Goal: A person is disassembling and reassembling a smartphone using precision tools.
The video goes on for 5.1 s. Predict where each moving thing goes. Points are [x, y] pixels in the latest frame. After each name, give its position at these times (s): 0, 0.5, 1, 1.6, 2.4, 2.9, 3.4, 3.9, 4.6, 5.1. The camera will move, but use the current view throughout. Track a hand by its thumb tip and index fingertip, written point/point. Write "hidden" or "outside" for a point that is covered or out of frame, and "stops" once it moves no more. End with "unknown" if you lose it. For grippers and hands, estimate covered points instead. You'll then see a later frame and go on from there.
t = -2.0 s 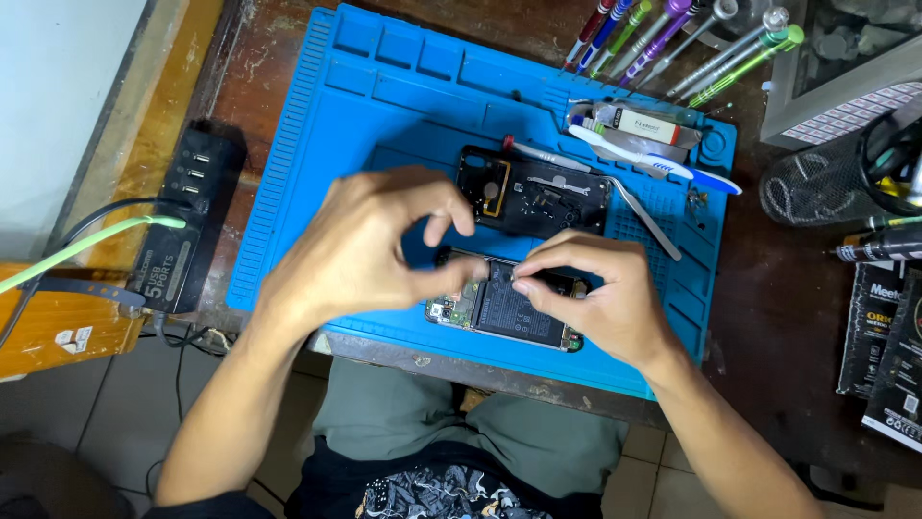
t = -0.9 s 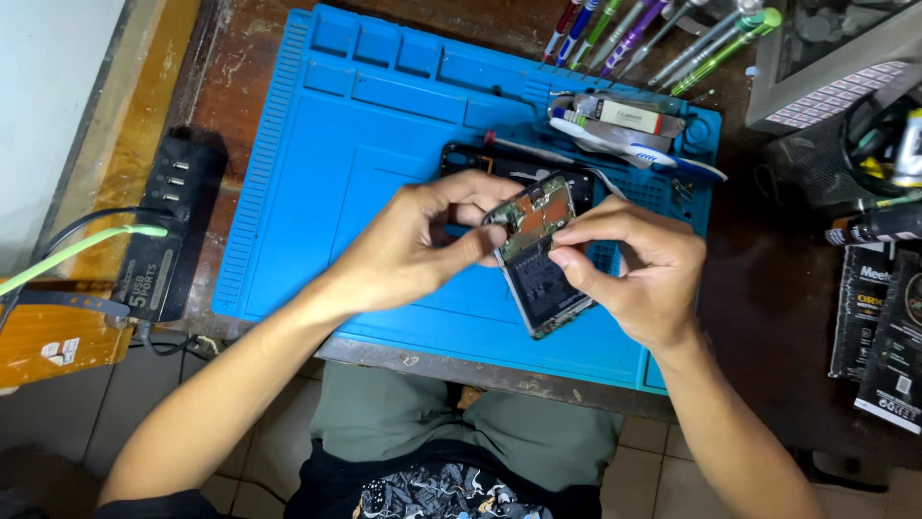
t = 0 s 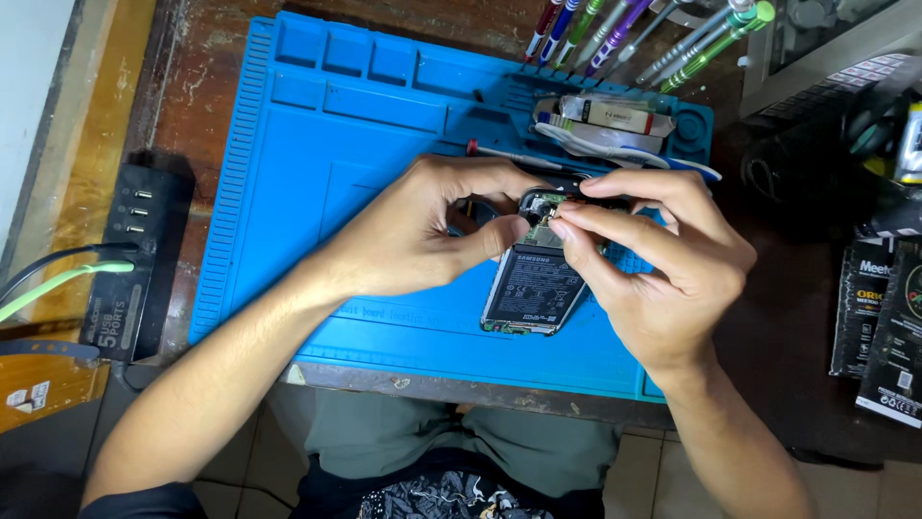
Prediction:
opened smartphone with exposed battery: [540, 267] [535, 270] [530, 275] [543, 275] [541, 278] [526, 259] [523, 266] [478, 305] [488, 311] [488, 311]
left hand: [529, 221]/[569, 199] [532, 220]/[563, 204] [528, 227]/[557, 212] [529, 230]/[559, 218] [528, 237]/[557, 222] [502, 189]/[523, 199] [482, 154]/[495, 232] [429, 125]/[428, 156] [451, 145]/[450, 167] [430, 156]/[439, 149]
right hand: [560, 205]/[566, 205] [560, 207]/[558, 222] [558, 216]/[559, 226] [558, 233]/[573, 207] [560, 230]/[565, 214] [552, 228]/[558, 175] [499, 331]/[558, 201] [507, 347]/[462, 293] [503, 352]/[464, 294] [563, 155]/[557, 142]

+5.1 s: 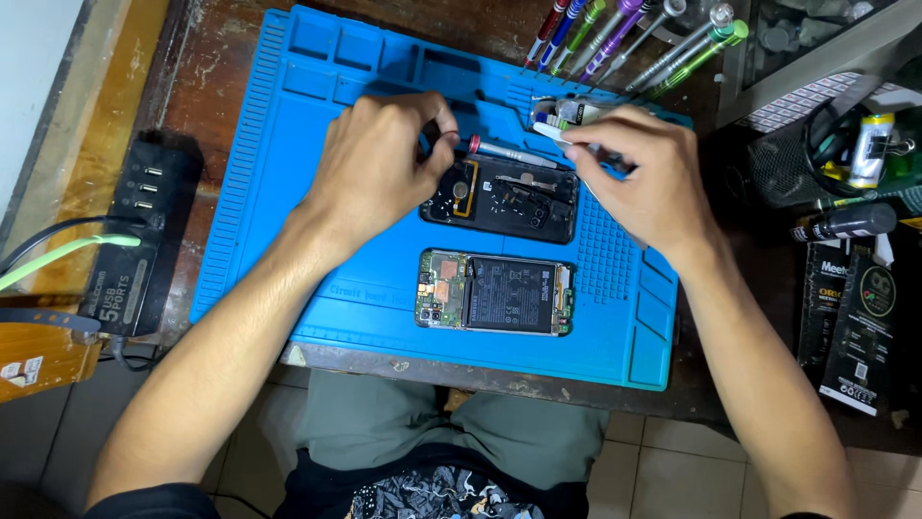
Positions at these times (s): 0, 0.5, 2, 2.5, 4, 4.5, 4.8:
silver screwdriver with red cap: [519, 156] [503, 150] [580, 205] [524, 240] [459, 263] stops
black plastic motherboard cover: [520, 203] [520, 203] [520, 203] [506, 198] [428, 289] stops
left hand: [441, 146]/[449, 140] [491, 198]/[499, 177] [490, 163]/[498, 169] [505, 182]/[502, 175] [411, 282]/[391, 276] [421, 297]/[387, 281] [420, 298]/[388, 282]
right hand: [565, 149]/[561, 137] [520, 150]/[520, 153] [541, 188]/[550, 195] [493, 249]/[497, 223] [427, 341]/[437, 252] [429, 346]/[437, 256] [427, 327]/[430, 255]

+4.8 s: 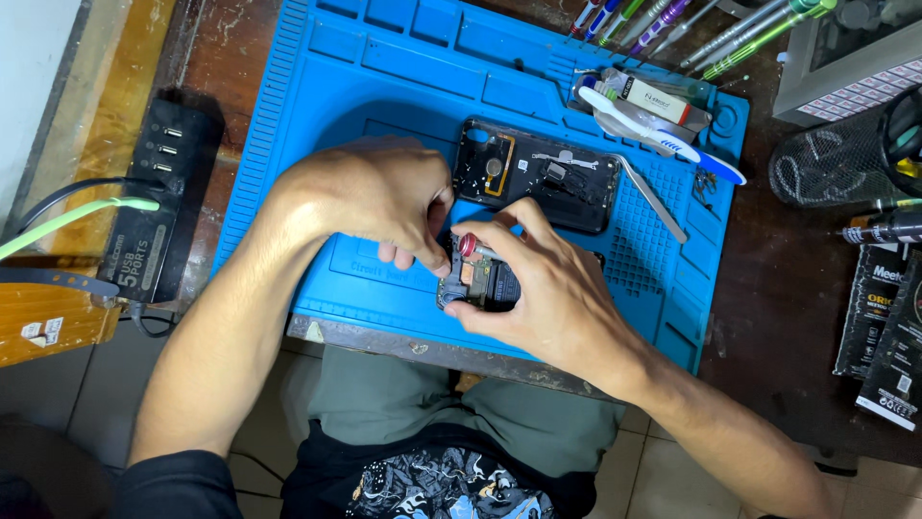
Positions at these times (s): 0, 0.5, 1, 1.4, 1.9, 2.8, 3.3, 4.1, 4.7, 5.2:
opened smartphone with exposed battery: [501, 278] [501, 278] [501, 278] [501, 278] [501, 278] [488, 275] [551, 253] [613, 240] [623, 244] [612, 243]
silver screwdriver with red cap: [486, 251] [483, 256] [480, 254] [481, 251] [484, 256] [474, 216] [605, 191] [671, 232] [686, 232] [668, 235]
black plastic motherboard cover: [452, 274] [451, 274] [451, 275] [451, 277] [451, 277] [452, 271] [517, 209] [561, 224] [567, 224] [573, 225]
left hand: [445, 280]/[412, 261] [445, 278]/[410, 260] [443, 278]/[409, 259] [443, 278]/[409, 257] [443, 279]/[411, 261] [439, 284]/[427, 274] [488, 218]/[485, 220] [560, 225]/[559, 209] [565, 225]/[570, 214] [568, 231]/[570, 213]
right hand: [450, 311]/[458, 235] [448, 311]/[460, 240] [446, 306]/[462, 239] [450, 310]/[460, 233] [447, 317]/[454, 238] [454, 266]/[464, 231] [552, 209]/[537, 184] [622, 229]/[602, 202] [627, 230]/[611, 213] [604, 239]/[602, 214]

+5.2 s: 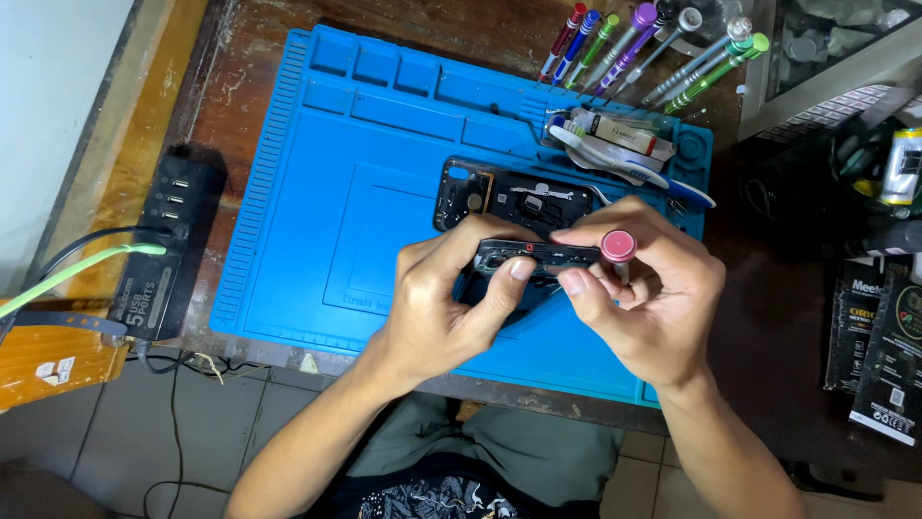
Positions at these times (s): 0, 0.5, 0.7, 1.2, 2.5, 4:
opened smartphone with exposed battery: [533, 274] [529, 275] [522, 276] [530, 275] [515, 329] [501, 302]
silver screwdriver with red cap: [621, 261] [619, 264] [614, 268] [620, 271] [569, 326] [629, 257]
black plastic motherboard cover: [536, 255] [535, 252] [529, 255] [539, 254] [554, 338] [578, 320]
left hand: [525, 262]/[530, 245] [486, 269]/[516, 238] [477, 248]/[497, 238] [491, 249]/[493, 243] [527, 315]/[528, 285] [514, 217]/[532, 189]
right hand: [563, 267]/[563, 244] [572, 254]/[571, 247] [568, 256]/[569, 247] [572, 259]/[572, 249] [530, 366]/[541, 286] [634, 262]/[625, 230]

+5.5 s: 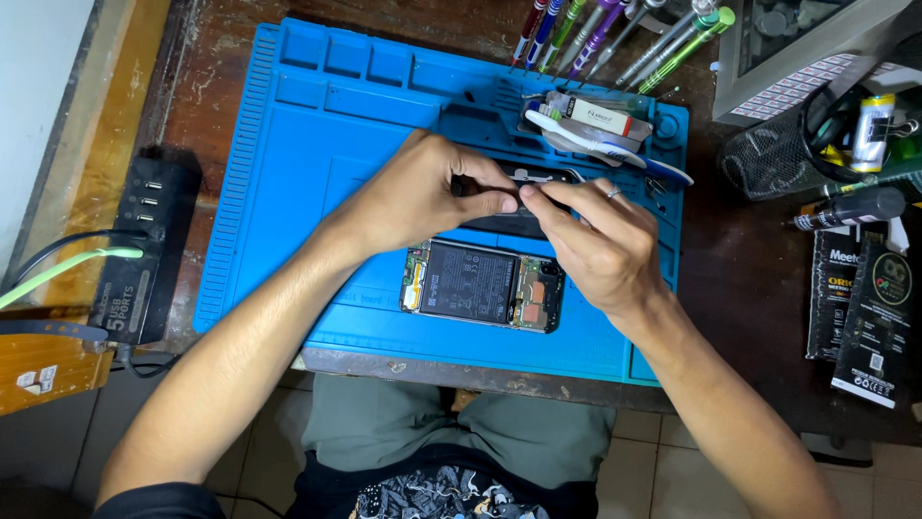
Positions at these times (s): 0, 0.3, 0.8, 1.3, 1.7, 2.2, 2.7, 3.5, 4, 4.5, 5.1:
opened smartphone with exposed battery: [483, 285] [483, 285] [483, 285] [483, 285] [483, 285] [483, 285] [480, 284] [505, 247] [550, 229] [536, 218] [538, 217]
black plastic motherboard cover: [555, 294] [555, 294] [555, 294] [555, 294] [555, 294] [555, 294] [414, 278] [523, 319] [519, 287] [510, 278] [510, 279]
black loudspeaker module: [516, 199] [521, 198] [503, 195] [504, 198] [536, 207] [522, 230] [516, 310] [535, 290] [703, 113] [618, 193] [619, 192]
left hand: [516, 196]/[521, 199] [520, 185]/[526, 195] [505, 184]/[489, 208] [525, 158]/[527, 198] [515, 196]/[525, 186] [485, 222]/[489, 217] [453, 330]/[402, 289] [463, 245]/[468, 185] [527, 199]/[579, 138] [499, 191]/[546, 131] [496, 218]/[543, 158]
right hand: [539, 196]/[521, 197] [546, 194]/[529, 197] [590, 178]/[575, 173] [571, 194]/[560, 183] [551, 214]/[550, 180] [515, 237]/[518, 212] [508, 325]/[509, 296] [522, 303]/[540, 280] [700, 141]/[687, 113] [561, 198]/[576, 182] [562, 193]/[583, 198]

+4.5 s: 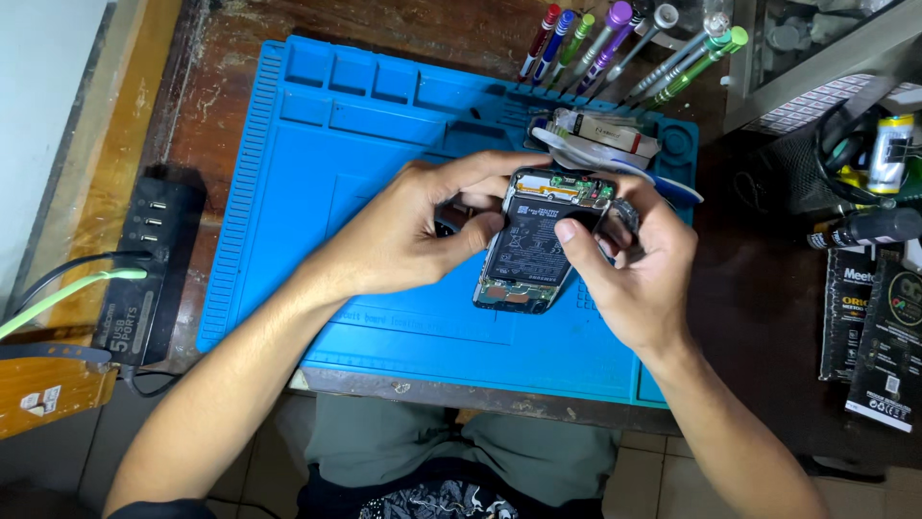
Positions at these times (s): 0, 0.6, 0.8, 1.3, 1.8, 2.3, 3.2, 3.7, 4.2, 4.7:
opened smartphone with exposed battery: [540, 241] [541, 240] [541, 241] [540, 243] [539, 249] [538, 253] [541, 257] [549, 264] [560, 269] [548, 263]
black loudspeaker module: [624, 218] [625, 217] [625, 218] [627, 226] [625, 237] [626, 244] [651, 217] [641, 230] [648, 238] [676, 236]
left hand: [502, 217]/[550, 157] [499, 242]/[547, 183] [499, 233]/[544, 194] [503, 223]/[542, 194] [497, 212]/[521, 209] [493, 213]/[512, 223] [498, 219]/[519, 222] [506, 255]/[521, 254] [512, 265]/[535, 264] [506, 246]/[523, 233]
right hand: [566, 221]/[581, 205] [567, 216]/[588, 221] [568, 218]/[592, 229] [566, 224]/[584, 220] [566, 229]/[590, 241] [566, 234]/[601, 256] [589, 222]/[596, 203] [578, 253]/[584, 232] [586, 268]/[593, 255] [670, 268]/[643, 269]

